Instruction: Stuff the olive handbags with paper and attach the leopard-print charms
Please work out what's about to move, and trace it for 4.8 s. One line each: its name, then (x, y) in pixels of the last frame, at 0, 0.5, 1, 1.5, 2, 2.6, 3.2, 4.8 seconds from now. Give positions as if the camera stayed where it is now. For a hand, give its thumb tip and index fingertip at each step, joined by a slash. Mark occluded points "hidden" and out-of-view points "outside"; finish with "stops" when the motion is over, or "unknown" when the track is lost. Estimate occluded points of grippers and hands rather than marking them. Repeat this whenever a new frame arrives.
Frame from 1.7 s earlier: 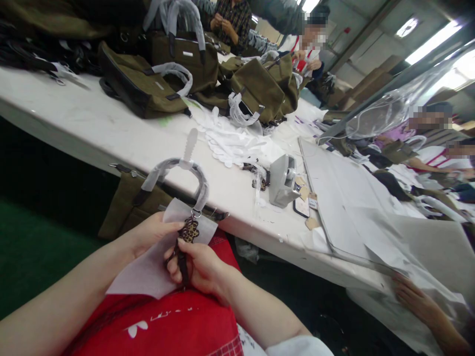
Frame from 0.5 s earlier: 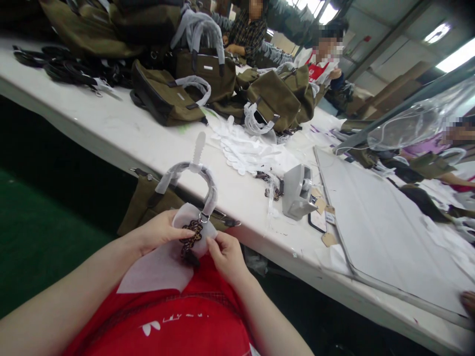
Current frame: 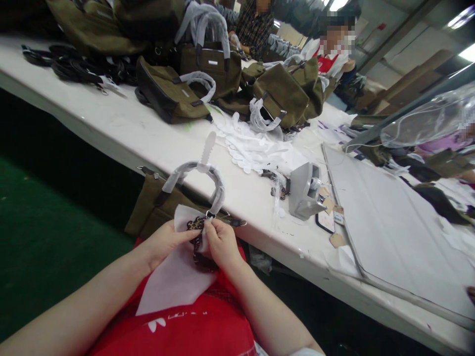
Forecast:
leopard-print tassel charm: (197, 233) (196, 231) (191, 254) (183, 236) (183, 234) (189, 241) (186, 250) hidden
white tissue paper sheet: (174, 274) (169, 272) (174, 281) (161, 274) (162, 270) (177, 274) (176, 276) (168, 287)
left hand: (202, 231)/(203, 224) (204, 233)/(204, 226) (204, 230)/(205, 224) (200, 226)/(198, 228) (205, 227)/(199, 230) (198, 222)/(201, 233) (202, 229)/(205, 227) (202, 232)/(201, 236)
right hand: (206, 222)/(209, 238) (208, 225)/(212, 242) (205, 215)/(200, 228) (210, 223)/(207, 240) (213, 230)/(209, 246) (203, 217)/(204, 235) (210, 211)/(197, 227) (206, 216)/(208, 232)

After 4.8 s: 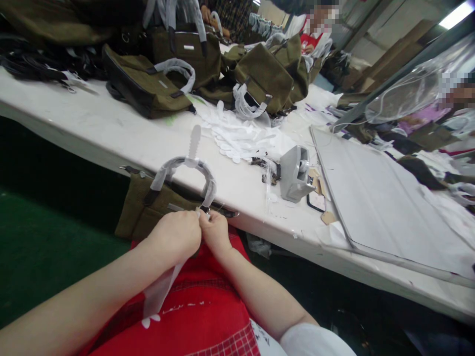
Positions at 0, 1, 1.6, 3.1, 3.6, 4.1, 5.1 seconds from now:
white tissue paper sheet: (164, 282) (169, 265) (176, 256) hidden (182, 247) (178, 253) (175, 253)
left hand: (194, 225)/(194, 229) (201, 220)/(197, 228) (203, 219)/(196, 232) unknown
right hand: (197, 209)/(201, 224) (203, 213)/(201, 226) (201, 211)/(200, 230) (317, 188)/(310, 195) (249, 205)/(247, 213) (201, 219)/(208, 232) (198, 227)/(198, 233)

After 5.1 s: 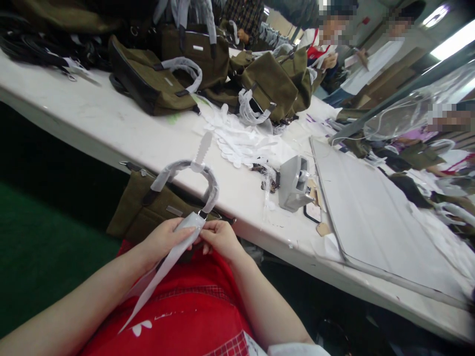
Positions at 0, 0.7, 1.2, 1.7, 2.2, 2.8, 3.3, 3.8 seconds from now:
white tissue paper sheet: (169, 259) (161, 262) (183, 234) (189, 232) (155, 261) (162, 263) (144, 263) (137, 263)
left hand: (200, 228)/(195, 236) (176, 242)/(176, 241) (162, 244)/(174, 223) (170, 252)/(183, 233) (147, 261)/(154, 237) (136, 286)/(166, 264) (99, 278)/(107, 246) (118, 302)/(113, 242)
right hand: (195, 232)/(194, 238) (181, 236)/(180, 249) (173, 234)/(172, 256) (186, 224)/(179, 253) (185, 224)/(179, 248) (184, 228)/(176, 255) (175, 229)/(169, 246) (172, 228)/(166, 242)

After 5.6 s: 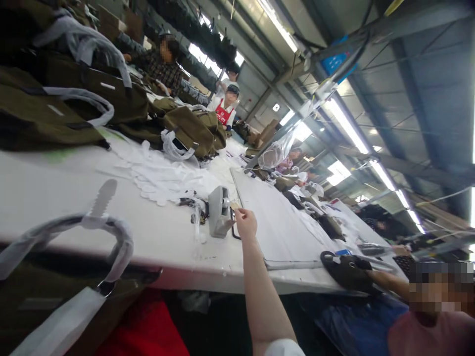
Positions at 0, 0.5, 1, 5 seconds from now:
right hand: (235, 210)/(235, 213) (231, 222)/(229, 225) (153, 277)/(150, 287) (250, 245)/(251, 246)

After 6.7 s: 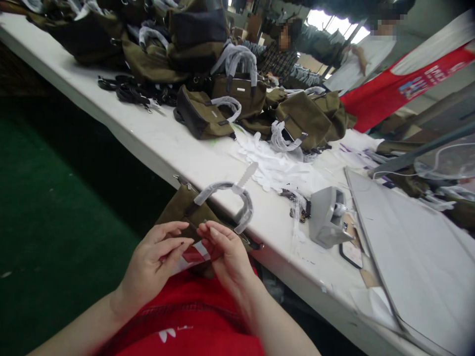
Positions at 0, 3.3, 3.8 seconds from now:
olive handbag with wrapped handles: (194, 216) (194, 222) (199, 229)
brown hang tag with barcode: (209, 248) (184, 248) (186, 234)
left hand: (184, 245)/(192, 242) (178, 208)/(166, 230) (165, 205)/(162, 212)
right hand: (209, 230)/(207, 224) (172, 222)/(178, 233) (194, 209)/(186, 212)

